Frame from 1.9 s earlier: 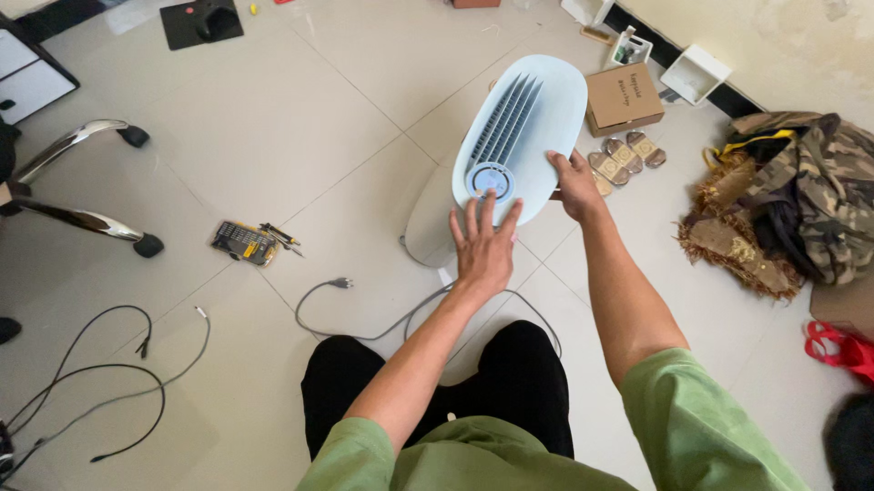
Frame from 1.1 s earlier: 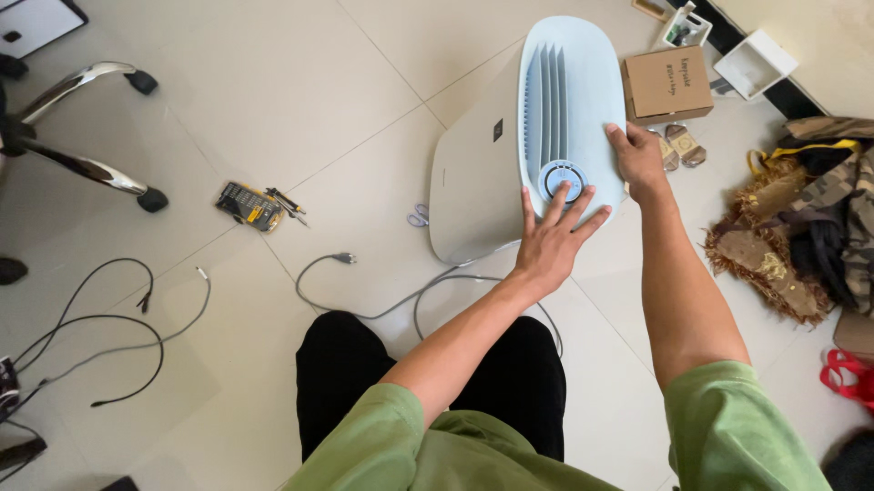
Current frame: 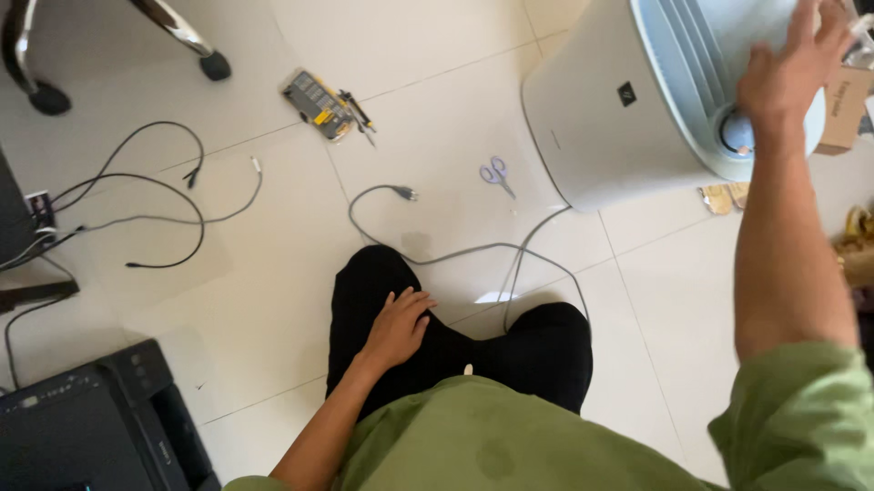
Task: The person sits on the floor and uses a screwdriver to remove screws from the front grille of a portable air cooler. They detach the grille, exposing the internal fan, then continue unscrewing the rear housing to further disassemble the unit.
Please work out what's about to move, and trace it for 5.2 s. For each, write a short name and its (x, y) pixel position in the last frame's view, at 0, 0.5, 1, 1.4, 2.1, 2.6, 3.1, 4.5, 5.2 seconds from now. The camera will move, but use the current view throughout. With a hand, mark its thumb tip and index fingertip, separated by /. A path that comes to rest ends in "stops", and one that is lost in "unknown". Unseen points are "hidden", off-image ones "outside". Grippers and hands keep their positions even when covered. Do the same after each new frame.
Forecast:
white and light blue air cooler: (669, 95) (624, 96) stops
yellow and black bit case with clear lid: (318, 105) (318, 105) (318, 105) (297, 66) (366, 137) (413, 68) (394, 67) (431, 126) (407, 88)
metal screwdriver extension shaft: (363, 128) (363, 128) (363, 128) (363, 128) (363, 128) (363, 128) (363, 128) (363, 128) (386, 67)
left hand: (424, 321)/(432, 306) (378, 264)/(384, 248) (314, 215)/(309, 203) (326, 125)/(333, 100) (382, 159)/(336, 143) (395, 94)/(384, 99) (421, 110)/(385, 107) (427, 200)/(410, 172) (410, 128)/(406, 128)
right hand: (765, 65)/(795, 10) (449, 252)/(451, 242) (379, 180)/(388, 168) (400, 184)/(405, 174) (424, 151)/(423, 145) (440, 114)/(433, 98) (412, 150)/(414, 114) (452, 144)/(453, 134) (403, 77)/(401, 79)

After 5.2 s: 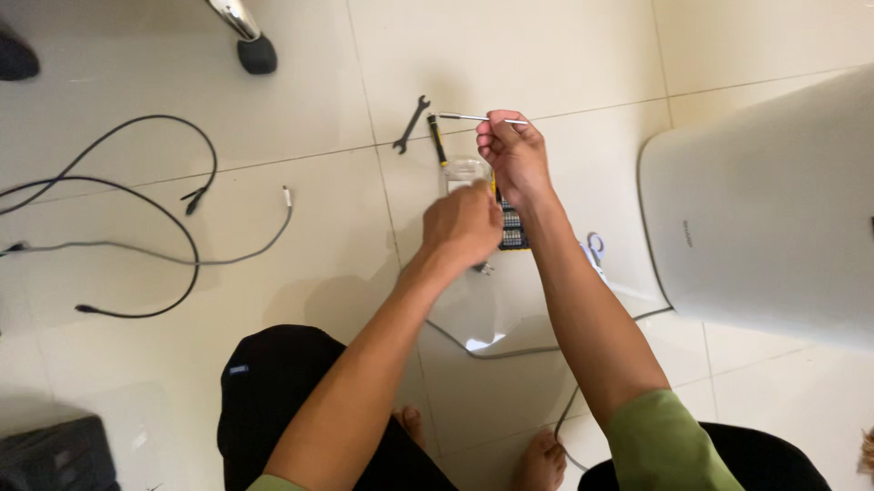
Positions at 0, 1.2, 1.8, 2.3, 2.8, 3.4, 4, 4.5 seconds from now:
black and yellow screwdriver handle: (437, 139) (437, 139) (437, 139) (437, 139) hidden hidden (552, 142) (630, 188)
metal screwdriver extension shaft: (483, 119) (527, 158) (521, 154) (529, 149) (527, 143) (481, 71) (474, 78) (508, 87)
small metal screwdriver bit: hidden hidden (656, 132) (611, 150) (589, 151) (499, 36) (447, 32) (484, 53)
left hand: (496, 209)/(487, 203) (557, 170)/(547, 162) (568, 173)/(558, 168) (584, 167)/(578, 155) (570, 159)/(561, 149) (506, 74)/(498, 61) (483, 54)/(479, 54) (519, 70)/(514, 69)
right hand: (495, 120)/(491, 121) (564, 153)/(560, 153) (673, 138)/(664, 126) (626, 149)/(612, 145) (604, 141)/(595, 138) (470, 134)/(482, 115) (548, 144)/(556, 143) (638, 183)/(637, 184)

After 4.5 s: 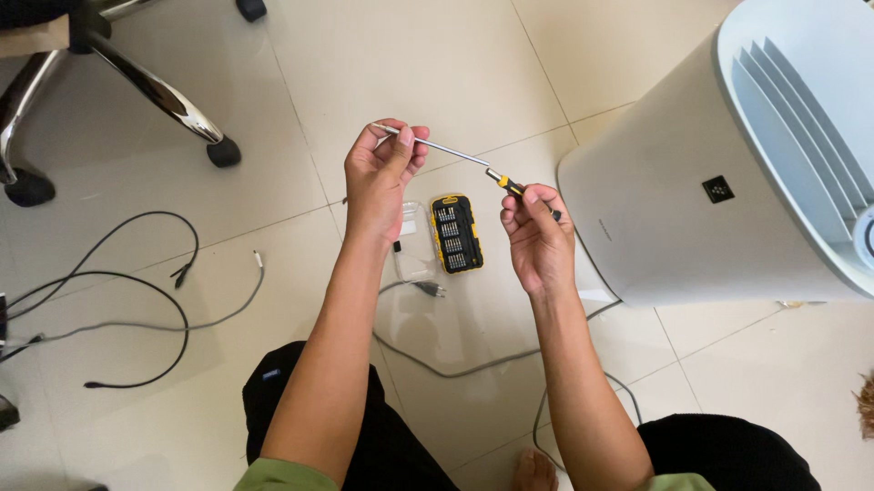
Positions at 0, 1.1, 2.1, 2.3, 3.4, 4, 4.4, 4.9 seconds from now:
white and light blue air cooler: (731, 170) (731, 170) (731, 170) (808, 167) (861, 219) (852, 232) (774, 215) (835, 255)
black and yellow screwdriver handle: (526, 196) (558, 211) outside outside outside (847, 368) (791, 468) outside
metal screwdriver extension shaft: (437, 146) (417, 145) outside outside outside outside (813, 353) (750, 405)
small metal screwdriver bit: (380, 125) hidden outside outside outside outside (872, 303) (799, 353)
left hand: (408, 131)/(406, 131) (424, 149)/(421, 147) (747, 240)/(722, 208) (771, 207)/(688, 155) (858, 158)/(825, 112) (814, 250)/(848, 130) (667, 164)/(766, 117) (812, 278)/(862, 236)
right hand: (533, 192)/(533, 193) (537, 202)/(537, 204) outside/(857, 295) outside (824, 245)/(846, 246) (821, 280)/(812, 254) (764, 394)/(789, 349) (735, 443)/(727, 413)

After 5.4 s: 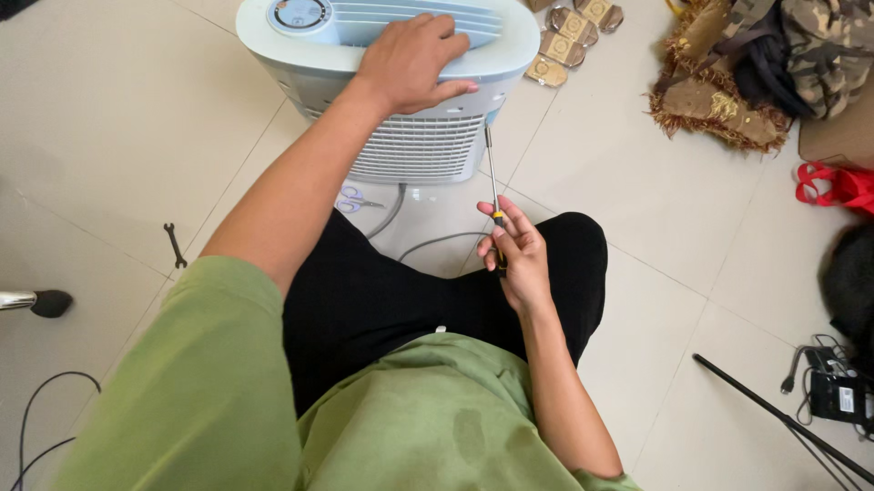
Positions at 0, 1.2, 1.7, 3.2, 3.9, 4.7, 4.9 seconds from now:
white and light blue air cooler: (392, 79) (392, 58) (381, 63) (398, 62) (399, 76) (395, 67) (395, 67)
black and yellow screwdriver handle: (500, 241) (522, 172) (519, 165) (525, 138) (526, 139) (520, 131) (518, 128)
metal screwdriver extension shaft: (492, 166) (507, 106) (505, 103) (516, 93) stops
small metal screwdriver bit: (486, 124) (494, 55) (495, 64) hidden hidden hidden hidden
left hand: (472, 92)/(454, 55) (471, 60)/(456, 27) (474, 68)/(462, 34) (474, 80)/(469, 36) (396, 95)/(412, 41) (440, 65)/(418, 8) (438, 67)/(422, 13)
right hand: (496, 230)/(498, 197) (517, 165)/(516, 148) (523, 149)/(509, 136) (524, 119)/(507, 113) (526, 116)/(514, 105) (521, 116)/(503, 112) (513, 111)/(520, 99)

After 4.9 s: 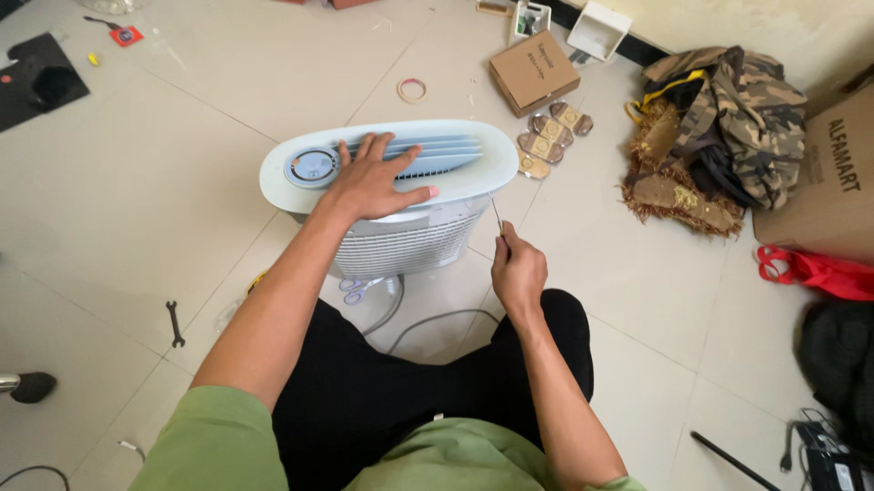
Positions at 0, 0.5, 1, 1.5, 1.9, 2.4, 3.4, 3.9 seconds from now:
left hand: (431, 196)/(416, 149) (436, 199)/(418, 152) (436, 197)/(417, 152) (431, 193)/(418, 159) (382, 204)/(372, 183) (375, 207)/(363, 185) stops
right hand: (500, 230)/(505, 218) (506, 243)/(507, 246) (508, 239)/(511, 248) (510, 237)/(508, 246) (512, 240)/(518, 244) (518, 240)/(504, 255) (517, 235)/(500, 254) (508, 239)/(507, 245)

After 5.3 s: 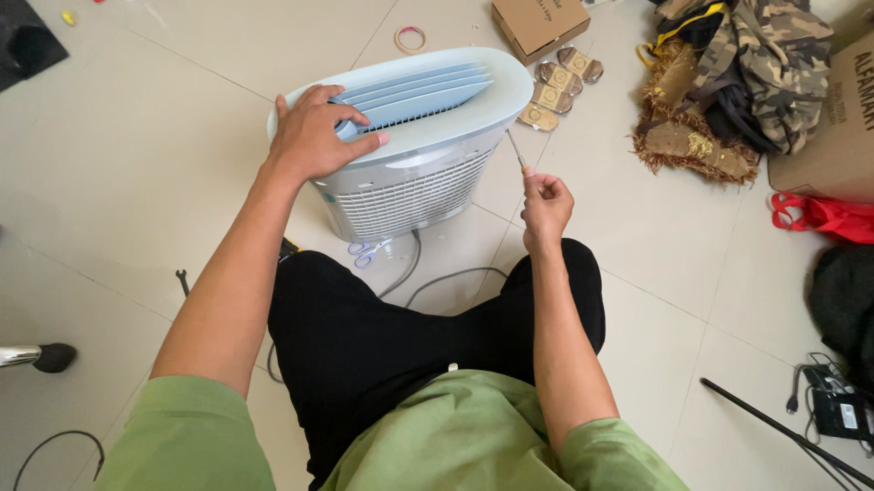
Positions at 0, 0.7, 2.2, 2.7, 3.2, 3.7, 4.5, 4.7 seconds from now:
white and light blue air cooler: (403, 140) (403, 139) (408, 142) (429, 138) stops
black and yellow screwdriver handle: (530, 180) (531, 174) (554, 243) (483, 265) (463, 244) (436, 237) stops
metal screwdriver extension shaft: (516, 149) (517, 143) (524, 199) (436, 232) (429, 217) (413, 215) stops
small metal screwdriver bit: hidden hidden (500, 164) (403, 206) hidden hidden hidden hidden
left hand: (382, 148)/(363, 132) (385, 144)/(364, 132) (405, 141)/(381, 134) (411, 152)/(403, 117) (410, 159)/(404, 124) (411, 160)/(404, 125) (406, 156)/(402, 120) (405, 156)/(400, 121)
right hand: (531, 171)/(529, 185) (537, 164)/(525, 183) (547, 241)/(548, 228) (476, 267)/(473, 255) (460, 247)/(454, 234) (438, 230)/(426, 227) (424, 228)/(427, 216) (419, 232)/(428, 217)

